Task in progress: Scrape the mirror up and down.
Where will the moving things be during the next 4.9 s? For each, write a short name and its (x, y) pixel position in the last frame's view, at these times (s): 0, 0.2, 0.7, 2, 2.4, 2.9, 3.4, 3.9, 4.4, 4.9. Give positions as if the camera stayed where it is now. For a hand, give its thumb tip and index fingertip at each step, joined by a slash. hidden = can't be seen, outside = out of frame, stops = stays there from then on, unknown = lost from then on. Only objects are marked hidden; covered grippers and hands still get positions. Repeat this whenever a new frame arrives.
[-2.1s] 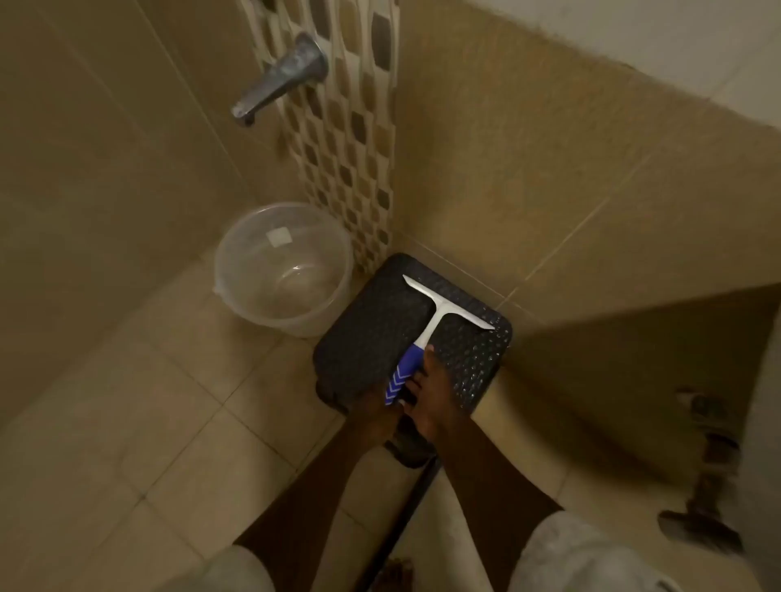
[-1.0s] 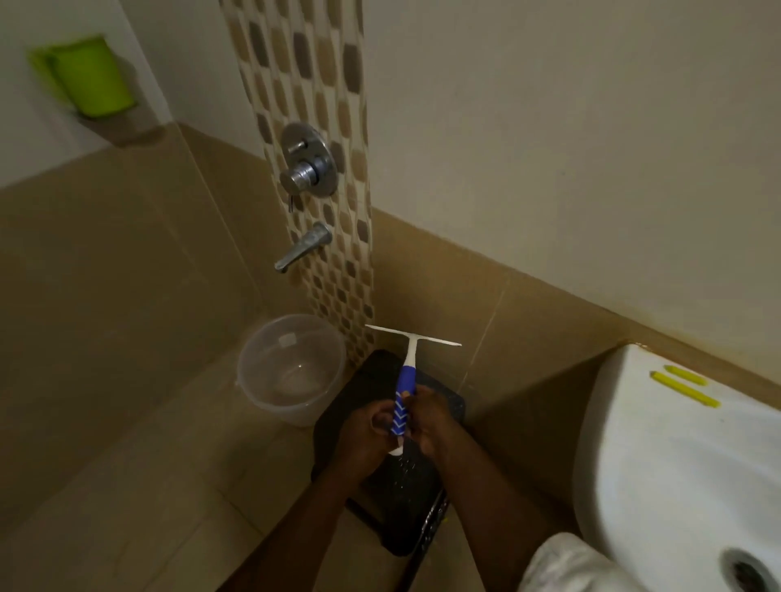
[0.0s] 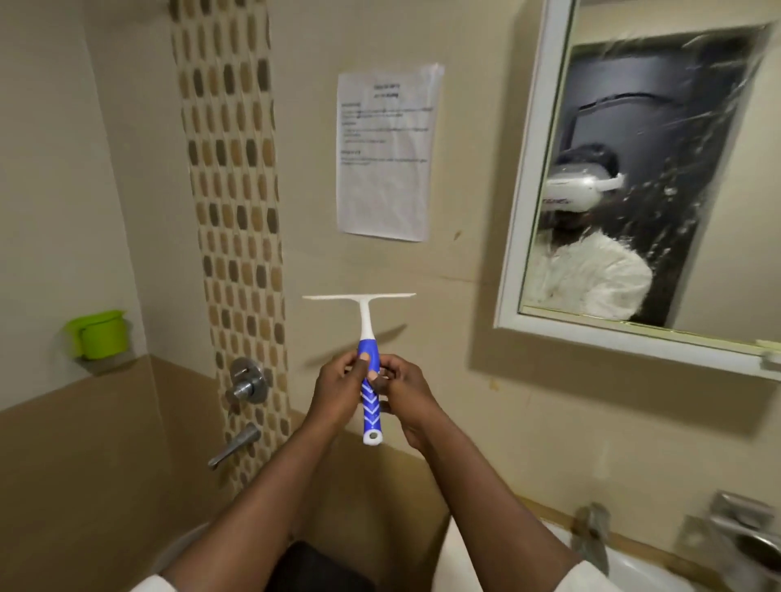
white squeegee with blue handle: (367, 343) (400, 305) (548, 240) (713, 152) (694, 76) outside outside outside (680, 30) (664, 79)
left hand: (364, 358)/(375, 361) (397, 322)/(409, 326) (541, 259)/(556, 261) (681, 260)/(713, 253) (658, 129)/(650, 103) (722, 6)/outside outside (727, 21)/(709, 3) (685, 70)/(676, 53) (676, 91)/(657, 127)
right hand: (372, 381)/(363, 369) (401, 346)/(391, 332) (535, 292)/(528, 267) (684, 196)/(686, 182) (673, 112)/(666, 105) (689, 26)/(657, 32) (691, 26)/(633, 62) (662, 59)/(619, 91) (646, 121)/(613, 142) (644, 157)/(618, 174)

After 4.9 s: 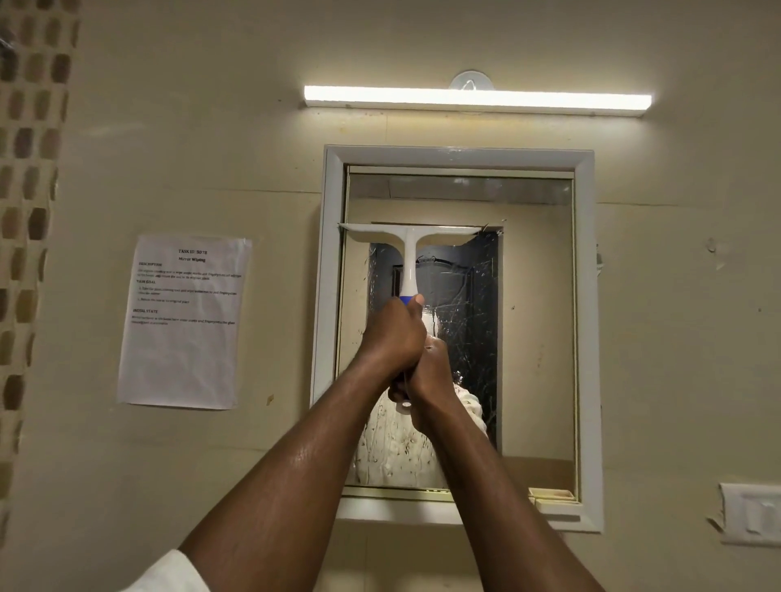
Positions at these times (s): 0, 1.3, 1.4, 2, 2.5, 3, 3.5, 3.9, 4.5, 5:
white squeegee with blue handle: (409, 282) (405, 418) (405, 432) (402, 507) (400, 560) (401, 579) (409, 557) (440, 372) (485, 225) (488, 219)
left hand: (418, 291)/(413, 315) (415, 434)/(408, 443) (415, 449)/(409, 463) (414, 526)/(407, 545) (413, 581)/outside outside (415, 577)/outside (448, 381)/(453, 392) (485, 235)/(483, 258) (489, 230)/(495, 265)
right hand: (409, 337)/(390, 354) (396, 478)/(374, 500) (395, 496)/(375, 522) (396, 577)/outside outside outside outside (437, 436)/(415, 450) (477, 277)/(454, 294) (485, 278)/(465, 290)

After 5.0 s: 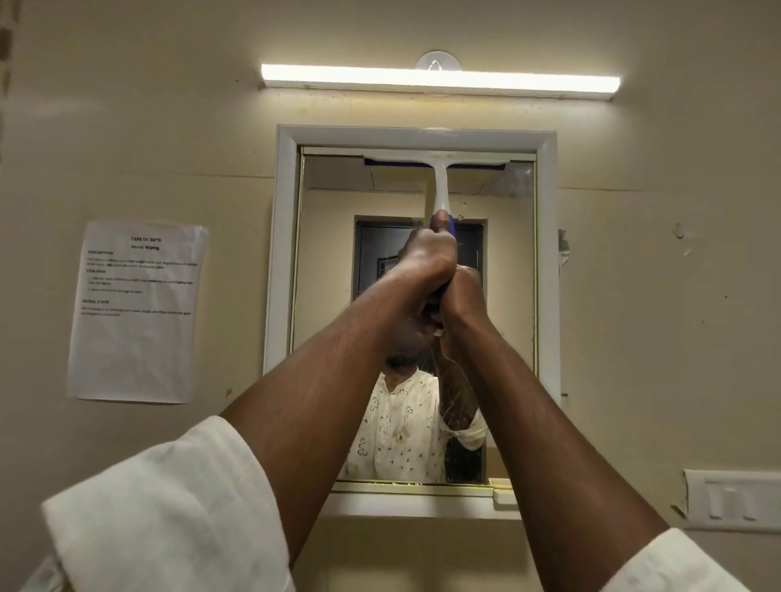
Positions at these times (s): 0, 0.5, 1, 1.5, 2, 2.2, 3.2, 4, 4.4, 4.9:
white squeegee with blue handle: (442, 201) (441, 232) (443, 291) (442, 357) (448, 443) (449, 486) (451, 572) (479, 231) (476, 203) (476, 223)
left hand: (443, 212)/(451, 249) (442, 238)/(446, 275) (445, 295)/(453, 333) (443, 366)/(459, 409) (452, 459)/(461, 484) (455, 503)/(467, 555) outside (490, 235)/(492, 277) (485, 207)/(484, 248) (484, 227)/(485, 268)
right hand: (441, 263)/(421, 276) (441, 296)/(420, 308) (439, 358)/(422, 372) (439, 428)/(414, 441) (440, 527)/(417, 547) (447, 575)/outside outside (476, 292)/(450, 309) (474, 263)/(453, 274) (475, 286)/(455, 301)

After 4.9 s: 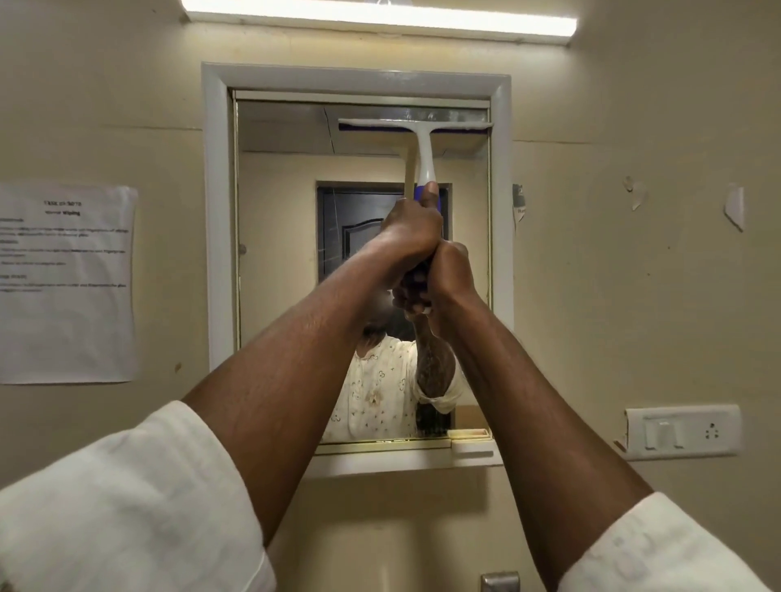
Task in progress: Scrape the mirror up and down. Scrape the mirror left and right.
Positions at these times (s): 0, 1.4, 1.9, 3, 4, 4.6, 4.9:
white squeegee with blue handle: (426, 173) (430, 422) (435, 488) (381, 401) (277, 145) (274, 151) (276, 151)
left hand: (435, 178)/(438, 223) (438, 435)/(441, 488) (445, 498)/(449, 568) (395, 414)/(423, 429) (378, 205)/(359, 100) (364, 184)/(341, 109) (354, 171)/(338, 107)
right hand: (428, 242)/(407, 257) (423, 503)/(394, 524) (432, 590)/outside (407, 451)/(394, 482) (355, 167)/(359, 158) (344, 150)/(337, 119) (343, 146)/(346, 139)

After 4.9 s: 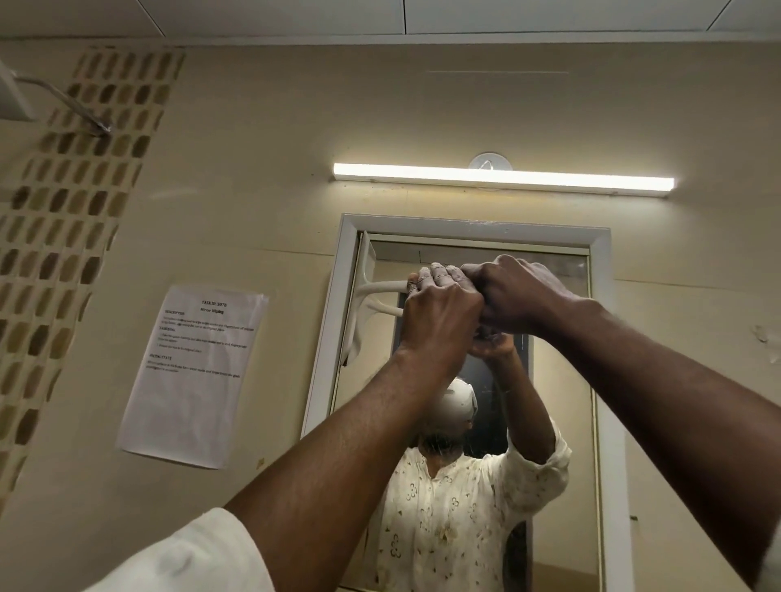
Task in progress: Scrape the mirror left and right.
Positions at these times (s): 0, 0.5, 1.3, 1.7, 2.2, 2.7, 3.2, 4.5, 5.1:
white squeegee with blue handle: (392, 287) (432, 296) (621, 315) (651, 315) (639, 317) (408, 347) (380, 360) (630, 430) (661, 435)
left hand: (458, 308)/(449, 255) (502, 325)/(494, 272) (693, 333)/(697, 291) (729, 332)/(731, 289) (728, 332)/(728, 289) (480, 375)/(475, 328) (444, 388)/(444, 338) (710, 458)/(710, 421) (757, 472)/(754, 435)
right hand: (450, 287)/(452, 279) (496, 299)/(500, 300) (725, 321)/(687, 305) (759, 305)/(744, 310) (766, 300)/(774, 313) (480, 357)/(482, 342) (445, 367)/(451, 352) (749, 452)/outside outside

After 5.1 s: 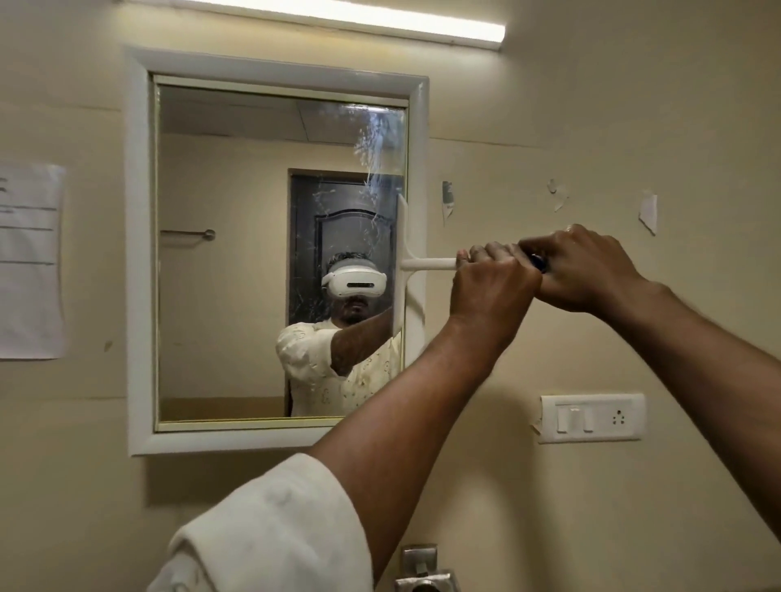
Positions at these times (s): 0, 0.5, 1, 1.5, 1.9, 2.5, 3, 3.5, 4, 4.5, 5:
white squeegee with blue handle: (439, 264) (404, 260) (204, 314) (198, 320) (252, 333) (401, 352) (434, 351) (348, 356) (190, 358) (189, 359) (203, 364)
left hand: (490, 279)/(496, 254) (462, 265)/(469, 252) (260, 327)/(272, 287) (253, 344)/(260, 298) (306, 354)/(314, 304) (451, 369)/(456, 347) (490, 363)/(496, 344) (406, 375)/(412, 355) (249, 394)/(259, 348) (250, 397)/(255, 351) (262, 405)/(268, 362)
right hand: (519, 259)/(526, 264) (498, 263)/(498, 263) (287, 322)/(281, 296) (272, 328)/(270, 300) (325, 339)/(322, 308) (482, 358)/(496, 371) (529, 351)/(537, 360) (441, 370)/(446, 378) (271, 374)/(282, 370) (269, 369)/(278, 357) (278, 374)/(288, 361)

